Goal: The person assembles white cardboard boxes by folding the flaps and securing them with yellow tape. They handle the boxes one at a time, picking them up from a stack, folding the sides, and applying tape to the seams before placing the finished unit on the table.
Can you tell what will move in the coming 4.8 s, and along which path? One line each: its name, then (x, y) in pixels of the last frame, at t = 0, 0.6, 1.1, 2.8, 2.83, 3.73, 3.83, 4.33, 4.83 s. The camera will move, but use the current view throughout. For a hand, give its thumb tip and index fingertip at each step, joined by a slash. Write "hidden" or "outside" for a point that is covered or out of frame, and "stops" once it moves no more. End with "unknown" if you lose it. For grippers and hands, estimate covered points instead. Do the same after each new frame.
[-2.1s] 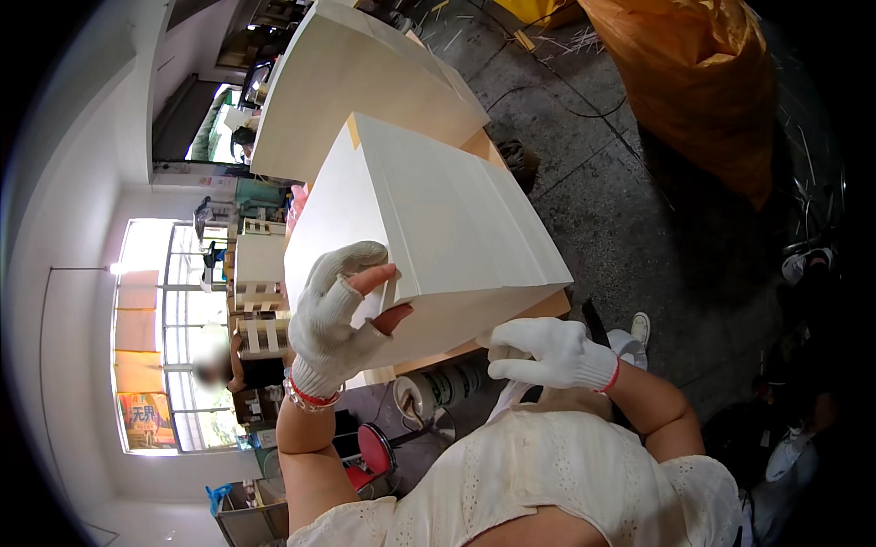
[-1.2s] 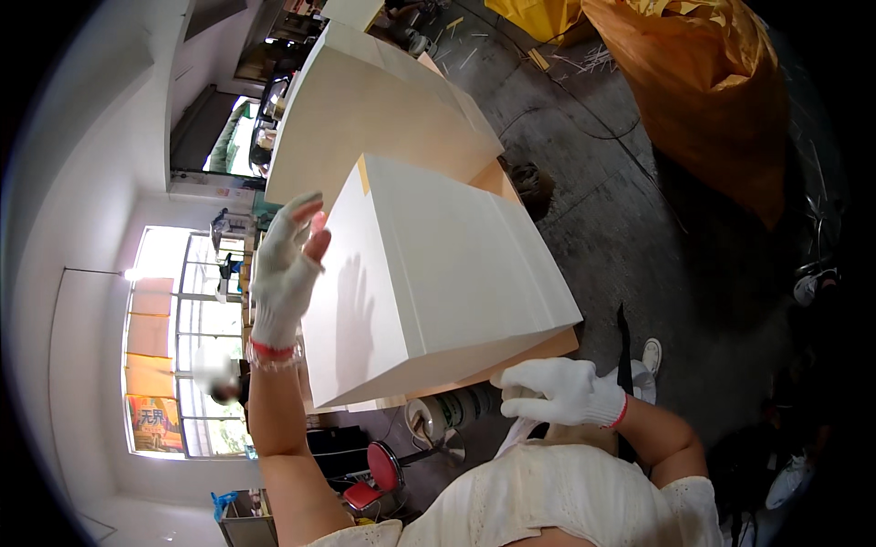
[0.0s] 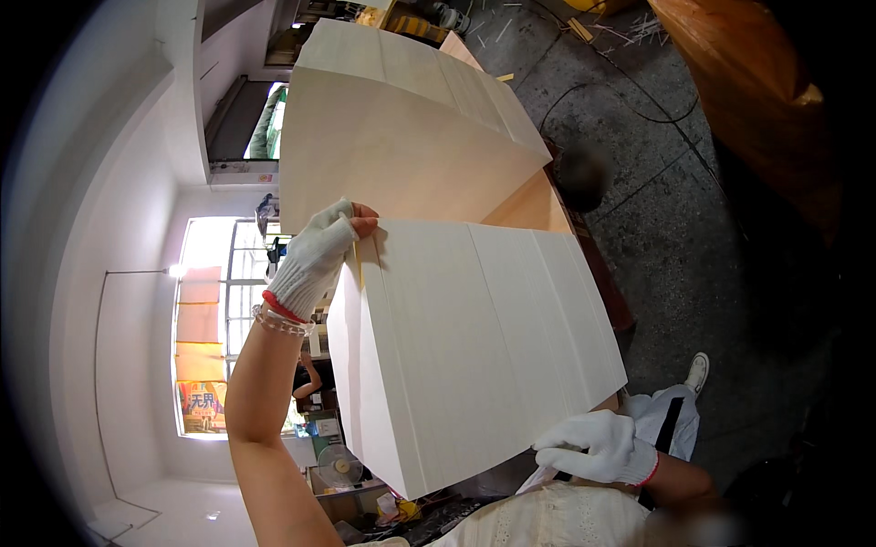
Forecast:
bundle of white paper sheets: (359, 356) (372, 371) (338, 383) (256, 453) (256, 453) (294, 406) (305, 401) (324, 418) (321, 413)
left hand: (368, 217)/(371, 219) (318, 214)/(332, 208) (409, 486)/(347, 439) (222, 418)/(220, 417) (221, 418)/(219, 416) (254, 435)/(236, 391) (292, 443)/(271, 397) (341, 462)/(315, 446) (340, 421)/(326, 409)
right hand: (545, 459)/(541, 447) (415, 314)/(384, 290) (378, 389)/(373, 361) (362, 462)/(345, 449) (363, 460)/(347, 448) (347, 451)/(332, 412) (353, 451)/(336, 417) (378, 442)/(369, 410) (373, 503)/(368, 483)

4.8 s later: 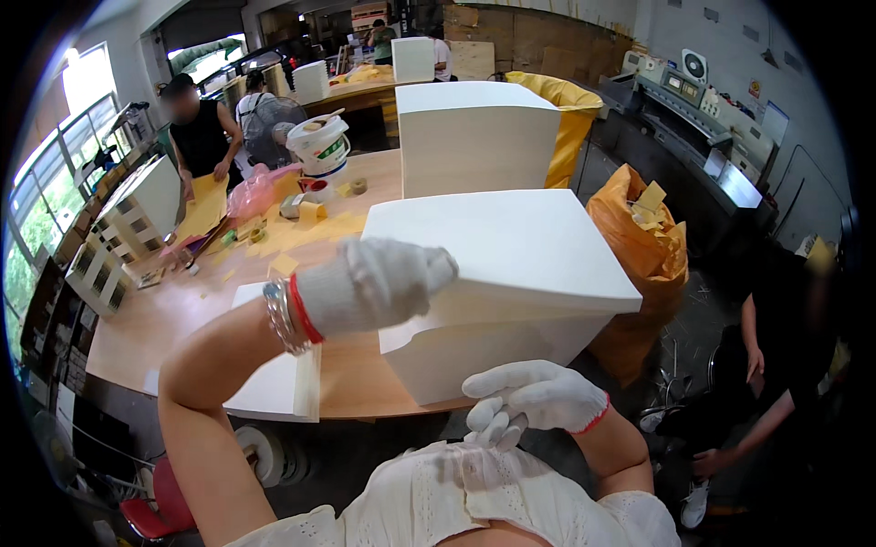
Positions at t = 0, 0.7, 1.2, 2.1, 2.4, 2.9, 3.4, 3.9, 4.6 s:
bundle of white paper sheets: (500, 246) (499, 235) (502, 208) (135, 221) (141, 290) (258, 339) (268, 337) (244, 349) (241, 353)
left hand: (407, 298)/(434, 263) (478, 320)/(502, 278) (562, 257)/(558, 226) (112, 214)/(102, 215) (202, 316)/(174, 317) (260, 322)/(250, 307) (238, 323)/(237, 322) (234, 418)/(226, 398) (221, 408)/(224, 399)
right hand: (518, 392)/(480, 380) (567, 314)/(546, 284) (581, 295)/(564, 260) (389, 368)/(380, 291) (276, 383)/(281, 344) (290, 386)/(299, 377) (298, 385)/(326, 359) (309, 420)/(300, 380) (309, 418)/(301, 387)

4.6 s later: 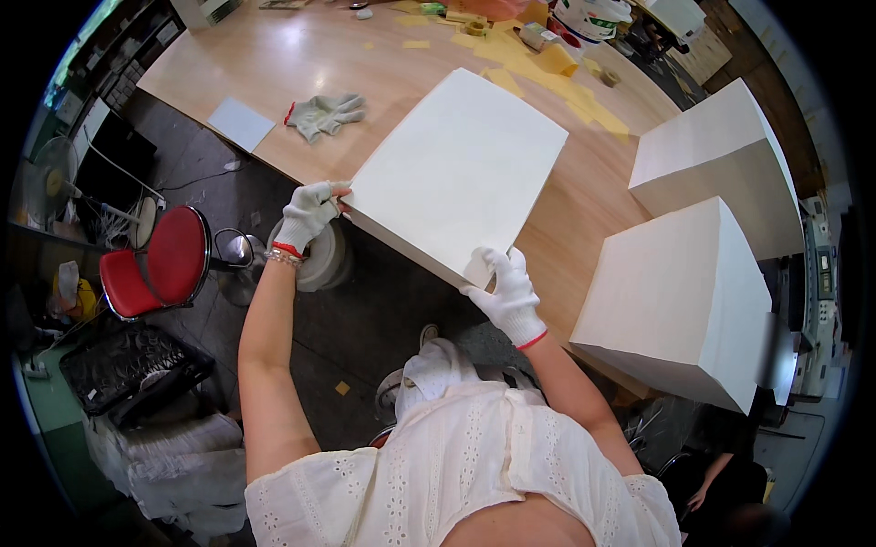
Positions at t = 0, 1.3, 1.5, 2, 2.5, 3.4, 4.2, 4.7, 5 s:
bundle of white paper sheets: (458, 171) (440, 204) stops
bundle of white paper sheets: (739, 301) (739, 301) (739, 301) (742, 317) (746, 323) (739, 328) (747, 127) (593, 17) (522, 94)
left hand: (334, 199)/(346, 189) (718, 359)/(737, 343) (728, 389)/(745, 383) (730, 393)/(749, 393) (733, 393)/(751, 397) (735, 390)/(752, 389) unknown
right hand: (467, 289)/(486, 252) (699, 451)/(718, 444) (699, 452)/(718, 446) (696, 455)/(713, 447) (691, 458)/(709, 448) (736, 414)/(747, 402) (700, 409)/(739, 383) (551, 265)/(613, 236) (521, 251)/(527, 224)

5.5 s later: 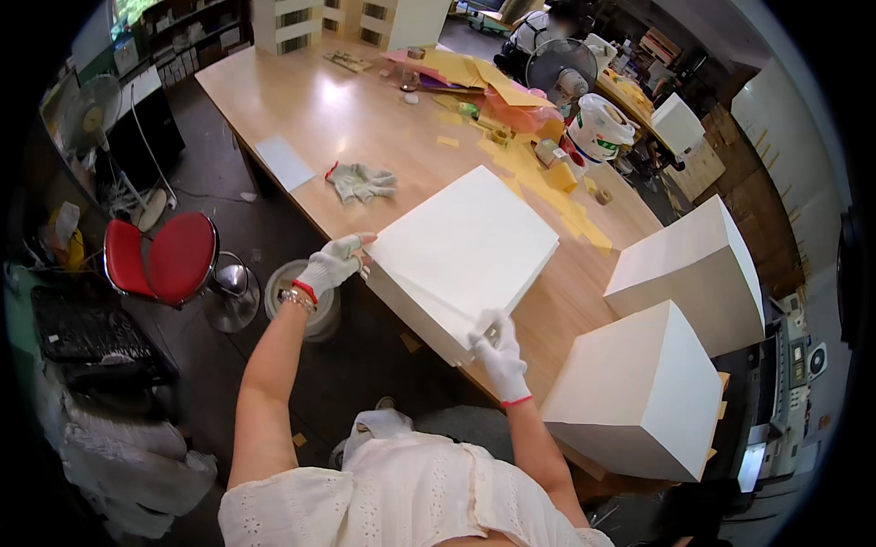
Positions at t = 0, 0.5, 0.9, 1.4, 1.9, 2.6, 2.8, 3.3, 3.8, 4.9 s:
bundle of white paper sheets: (465, 253) (461, 254) (461, 253) (481, 254) (490, 254) (504, 261) stops
left hand: (359, 255)/(372, 236) (365, 256)/(377, 242) (362, 254)/(374, 243) (407, 264)/(412, 234) (420, 293)/(432, 264) (475, 317)/(481, 288) (594, 346)/(610, 326) (680, 462)/(695, 460) (677, 458)/(692, 453) (688, 457)/(705, 451)
right hand: (474, 332)/(488, 311) (463, 354)/(483, 328) (462, 353)/(481, 327) (449, 367)/(471, 330) (444, 373)/(472, 334) (541, 460)/(555, 432) (595, 487)/(601, 467) (631, 506)/(632, 489) (637, 505)/(638, 490) (702, 493)/(702, 465)

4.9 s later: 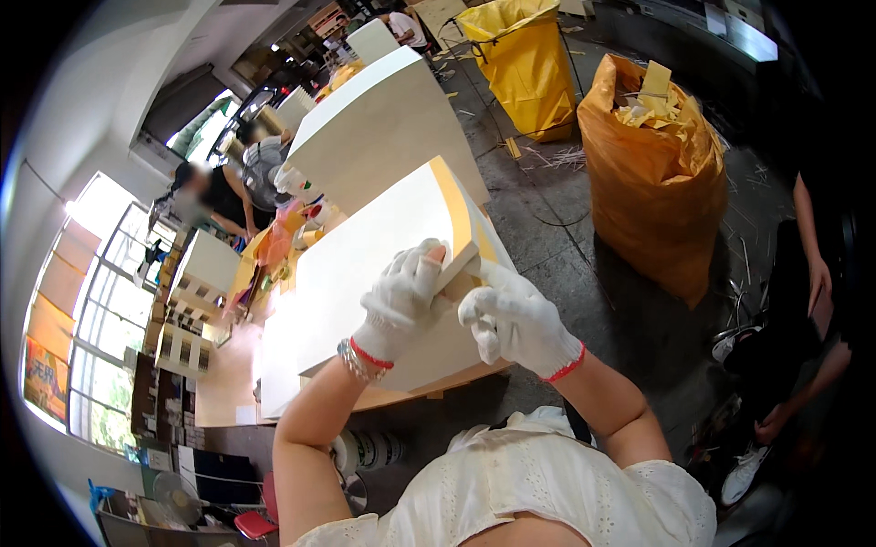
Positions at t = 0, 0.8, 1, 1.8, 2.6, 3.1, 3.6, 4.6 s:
bundle of white paper sheets with yellow strip: (376, 260) (212, 287) (179, 315) (274, 364) (277, 375) (272, 376) (271, 367) (280, 353)
left hand: (444, 284)/(443, 251) (152, 312)/(150, 299) (146, 334)/(142, 324) (253, 383)/(253, 369) (283, 414)/(278, 405) (281, 414)/(280, 407) (274, 383)/(273, 377) (293, 286)/(288, 276)
right hand: (484, 295)/(453, 268) (327, 386)/(311, 363) (303, 393)/(287, 355) (306, 370)/(310, 356) (327, 410)/(312, 386) (325, 411)/(312, 389) (314, 417)/(312, 394) (372, 430)/(382, 407)

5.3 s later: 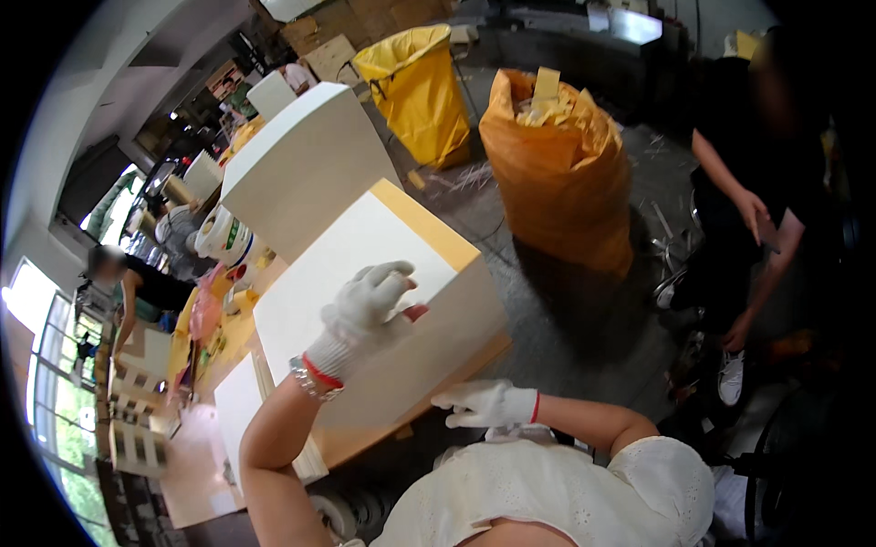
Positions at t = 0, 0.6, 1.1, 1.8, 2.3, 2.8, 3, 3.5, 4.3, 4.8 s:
bundle of white paper sheets with yellow strip: (356, 273) (341, 266) (341, 272) (324, 287) (176, 333) (157, 378) (193, 406) (257, 426) stops
left hand: (408, 310)/(398, 287) (432, 297)/(424, 274) (432, 294)/(425, 273) (351, 237)/(341, 218) (99, 369)/(95, 361) (147, 442)/(118, 444) (159, 431)/(126, 436) (239, 484)/(229, 479) (255, 494)/(251, 486) (253, 494)/(251, 486)
right hand: (449, 425)/(435, 404) (475, 413)/(455, 394) (486, 403)/(461, 383) (451, 287)/(428, 254) (324, 433)/(298, 410) (265, 444)/(249, 402) (287, 445)/(279, 414) (272, 437)/(273, 422) (302, 473)/(285, 457) (304, 471)/(290, 456)

